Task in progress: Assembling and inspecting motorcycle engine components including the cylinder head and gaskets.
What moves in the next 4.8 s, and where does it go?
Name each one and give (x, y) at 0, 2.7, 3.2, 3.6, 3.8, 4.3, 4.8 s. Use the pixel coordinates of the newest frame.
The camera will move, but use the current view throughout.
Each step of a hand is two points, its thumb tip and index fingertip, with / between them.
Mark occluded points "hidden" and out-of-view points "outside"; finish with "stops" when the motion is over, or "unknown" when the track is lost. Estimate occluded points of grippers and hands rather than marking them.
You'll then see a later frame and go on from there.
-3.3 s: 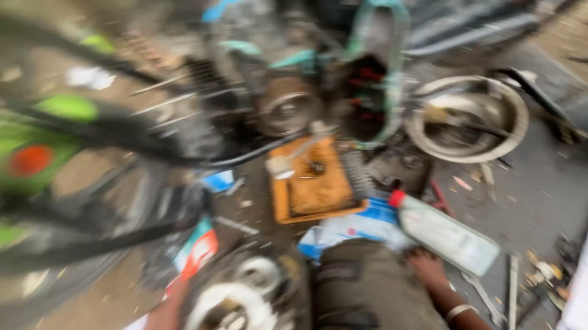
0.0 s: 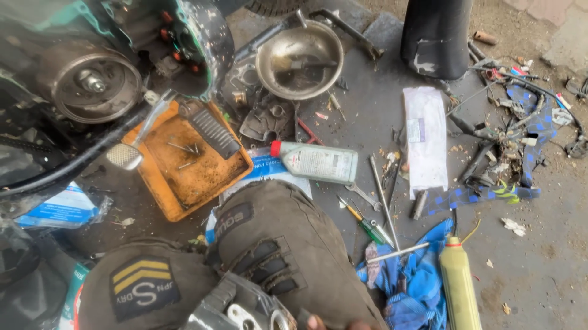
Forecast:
flat metal scraper blade: hidden hidden hidden hidden (315, 313) (301, 328) outside

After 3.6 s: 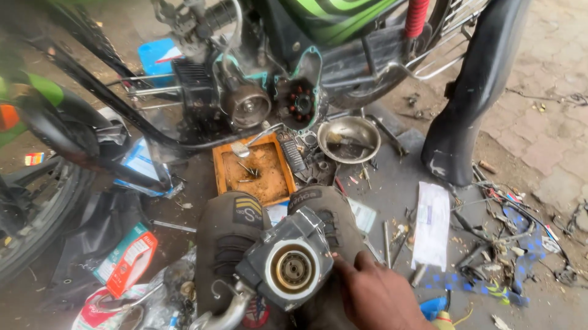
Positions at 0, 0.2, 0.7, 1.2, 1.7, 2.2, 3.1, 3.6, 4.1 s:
grey metal cylinder head: (288, 261) (288, 261) (285, 254) (276, 250) stops
flat metal scraper blade: hidden (344, 263) (338, 262) (330, 256) (338, 259) (331, 253) (337, 259) (334, 260) (328, 254)
right hand: (352, 286)/(333, 255) (365, 285)/(348, 256) (359, 288)/(348, 262) (354, 288)/(341, 255) (362, 288)/(347, 258) (356, 286)/(341, 254) (359, 288)/(346, 258) (354, 281)/(345, 254) (350, 276)/(337, 251)

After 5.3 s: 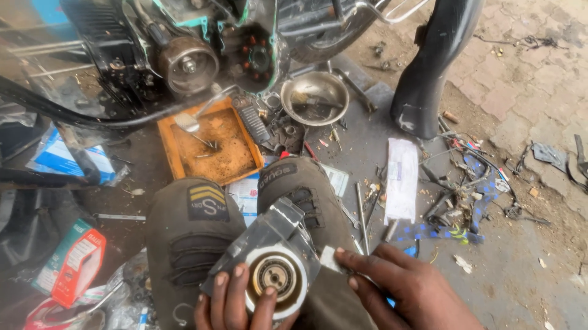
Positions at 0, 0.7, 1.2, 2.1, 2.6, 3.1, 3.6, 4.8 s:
flat metal scraper blade: (332, 259) (329, 253) (334, 261) (333, 259) (342, 256) (323, 260) (324, 261) (322, 281)
right hand: (358, 285)/(341, 256) (353, 281)/(337, 252) (358, 288)/(348, 258) (354, 287)/(342, 257) (361, 287)/(351, 257) (352, 296)/(336, 261) (350, 292)/(336, 258) (346, 306)/(334, 280)

